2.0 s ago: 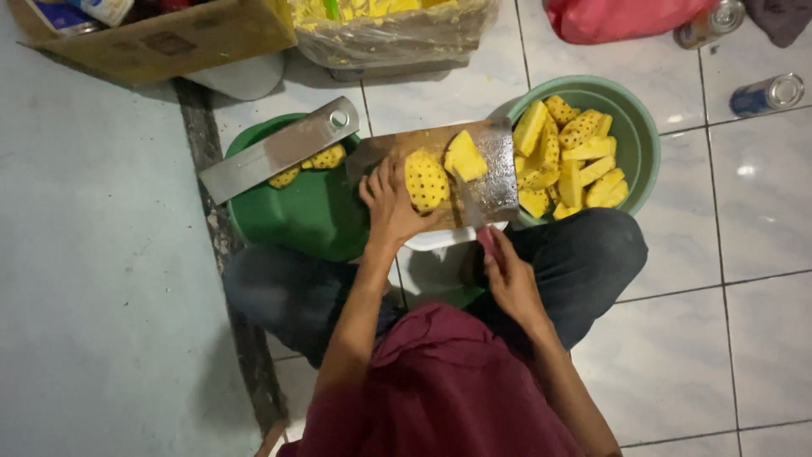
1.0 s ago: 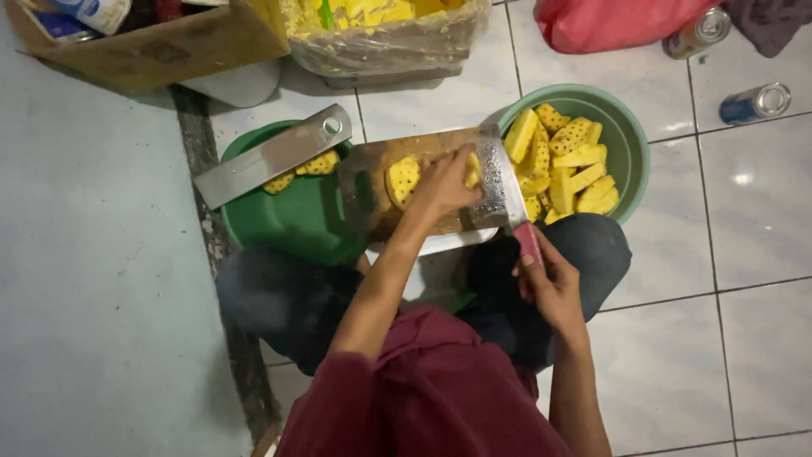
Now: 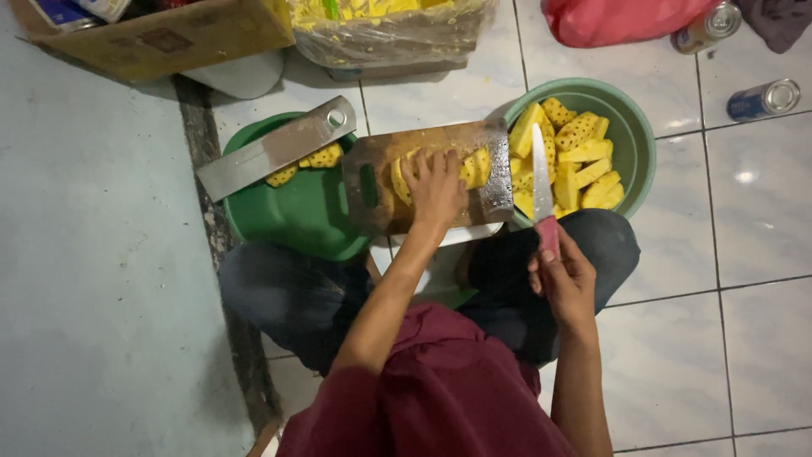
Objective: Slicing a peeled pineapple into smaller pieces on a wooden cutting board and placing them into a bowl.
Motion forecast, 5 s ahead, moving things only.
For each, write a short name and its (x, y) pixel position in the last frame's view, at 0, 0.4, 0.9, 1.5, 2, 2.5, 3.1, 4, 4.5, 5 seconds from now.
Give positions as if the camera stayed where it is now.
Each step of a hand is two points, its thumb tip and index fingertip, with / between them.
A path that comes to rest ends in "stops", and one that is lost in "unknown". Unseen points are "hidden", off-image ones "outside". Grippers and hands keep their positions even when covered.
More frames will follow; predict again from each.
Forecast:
pink-handled knife: (543, 206) (563, 202) (483, 201) (510, 216) (505, 221) (506, 216) (496, 218) (451, 206) (430, 179) (428, 178)
left hand: (459, 184)/(451, 155) (473, 219)/(472, 191) (389, 261)/(365, 229) (442, 228)/(437, 199) (463, 187)/(460, 172) (475, 214)/(468, 192) (428, 240)/(413, 215) (422, 208)/(413, 161) stops
right hand: (549, 252)/(554, 221) (565, 249)/(572, 218) (491, 248)/(493, 212) (511, 259)/(519, 232) (506, 264)/(516, 238) (501, 262)/(515, 233) (500, 259)/(506, 235) (462, 243)/(461, 212) (458, 223)/(446, 194) (453, 214)/(439, 190)

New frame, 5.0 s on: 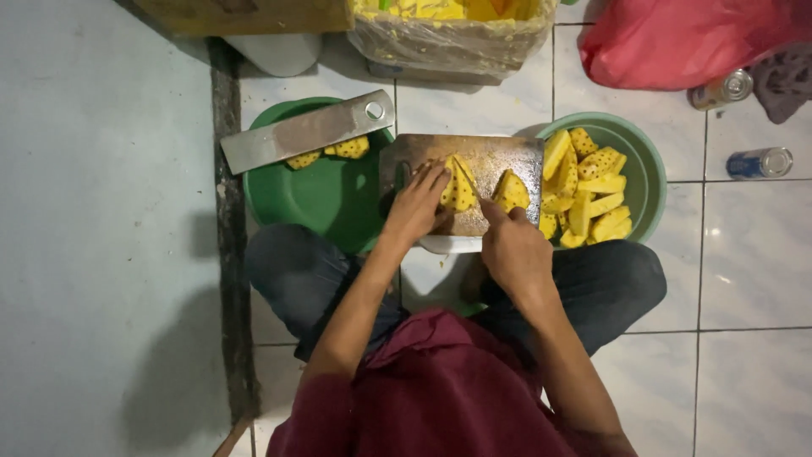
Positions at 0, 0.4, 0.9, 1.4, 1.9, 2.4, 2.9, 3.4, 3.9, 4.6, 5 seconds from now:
pink-handled knife: (475, 190) (475, 182) (468, 178) (467, 191) (473, 221) (495, 224) (477, 215) (474, 206) (494, 245) (472, 198) (475, 224)
left hand: (447, 214)/(450, 172) (433, 207)/(452, 176) (434, 197)/(448, 175) (448, 215)/(450, 177) stops
right hand: (494, 230)/(482, 204) (495, 229)/(483, 199) (485, 215)/(473, 185) (476, 237)/(473, 203) (480, 271)/(478, 236) (504, 276)/(502, 243) (491, 273)/(484, 231) (485, 262)/(481, 220) (504, 297)/(503, 264) (482, 254)/(478, 212) (488, 279)/(482, 240)

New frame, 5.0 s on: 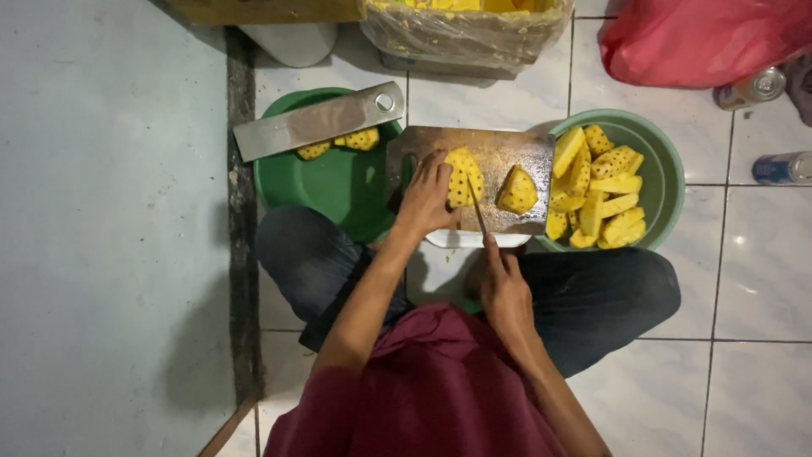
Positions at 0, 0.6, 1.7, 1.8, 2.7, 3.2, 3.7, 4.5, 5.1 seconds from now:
pink-handled knife: (481, 221) (473, 189) (481, 226) (475, 209) (485, 250) (484, 223) (505, 238) (522, 254) (545, 244)
small pineapple wedge: (516, 190) (516, 190) (516, 190) (516, 190) (516, 190) (516, 190) (516, 190) (516, 190) (603, 222)
right hand: (493, 276)/(488, 237) (482, 243)/(481, 201) (487, 277)/(487, 237) (480, 253)/(480, 216) (496, 305)/(497, 264) (491, 275)/(496, 239) (502, 290)/(515, 252) (517, 296)/(529, 260) (527, 288)/(554, 261)

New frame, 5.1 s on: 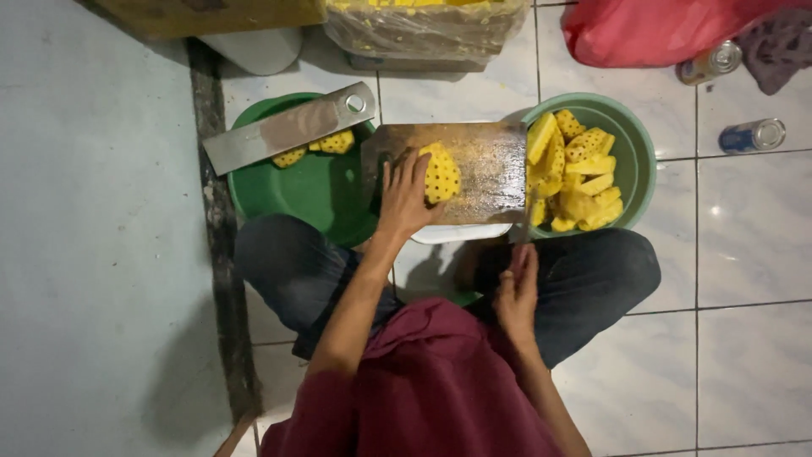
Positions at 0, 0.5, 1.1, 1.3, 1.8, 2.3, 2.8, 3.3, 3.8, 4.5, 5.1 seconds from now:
pink-handled knife: (524, 231) (464, 214) (447, 177) (453, 202) (472, 229) (458, 213) (445, 178) (474, 251) (464, 235) (469, 241) (453, 194)
small pineapple wedge: (577, 206) (591, 224) stops
right hand: (509, 276)/(533, 248) (473, 254)/(471, 223) (456, 222)/(453, 185) (462, 249)/(459, 208) (479, 277)/(484, 246) (468, 256)/(466, 231) (456, 219)/(449, 187) (483, 302)/(484, 274) (476, 280)/(474, 253) (479, 284)/(478, 259) (457, 234)/(455, 197)

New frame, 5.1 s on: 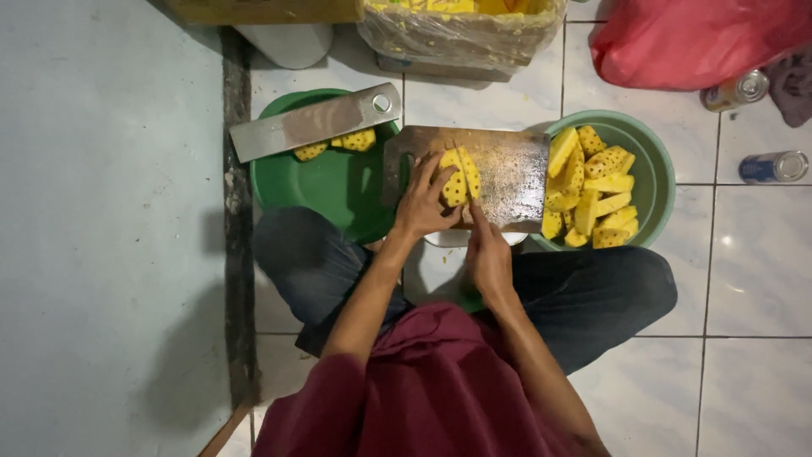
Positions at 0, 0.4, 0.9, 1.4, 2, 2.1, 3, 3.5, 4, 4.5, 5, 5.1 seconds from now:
pink-handled knife: (471, 199) (478, 227) (488, 249) (471, 203) (480, 230) (481, 241) (478, 227) (478, 229) (469, 193) (478, 245) (480, 226) (478, 224)
right hand: (472, 239)/(473, 202) (483, 272)/(482, 236) (491, 295)/(496, 270) (476, 240)/(473, 212) (488, 276)/(486, 241) (490, 285)/(487, 254) (485, 276)/(486, 247) (485, 277)/(485, 248) (475, 227)/(468, 197) (487, 291)/(485, 257) (484, 268)/(491, 242) (482, 267)/(487, 241)

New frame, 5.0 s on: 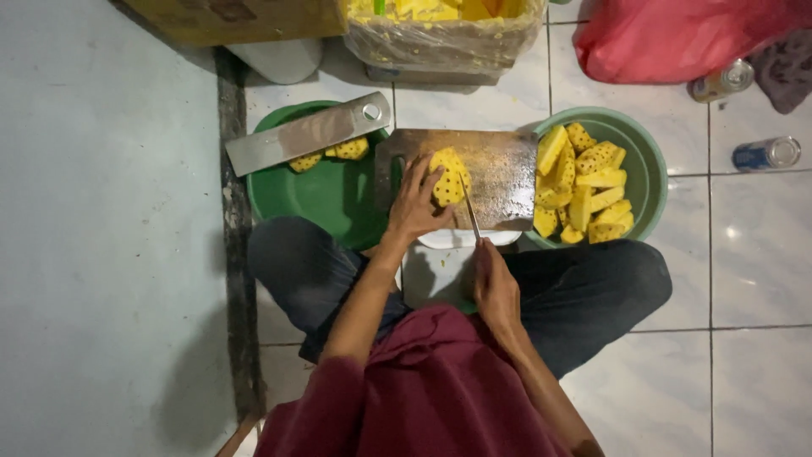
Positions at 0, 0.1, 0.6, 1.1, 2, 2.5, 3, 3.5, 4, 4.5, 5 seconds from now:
pink-handled knife: (475, 225) (472, 222) (460, 190) (471, 231) (470, 211) (461, 188) (481, 254) (471, 220) (460, 187) (476, 250) (483, 222)
right hand: (480, 266)/(486, 240) (478, 265)/(482, 239) (466, 223)/(464, 199) (480, 273)/(479, 238) (477, 251)/(475, 224) (472, 225)/(466, 196) (490, 300)/(488, 270) (478, 260)/(476, 231) (468, 220)/(463, 190) (486, 296)/(482, 262) (489, 267)/(489, 238)

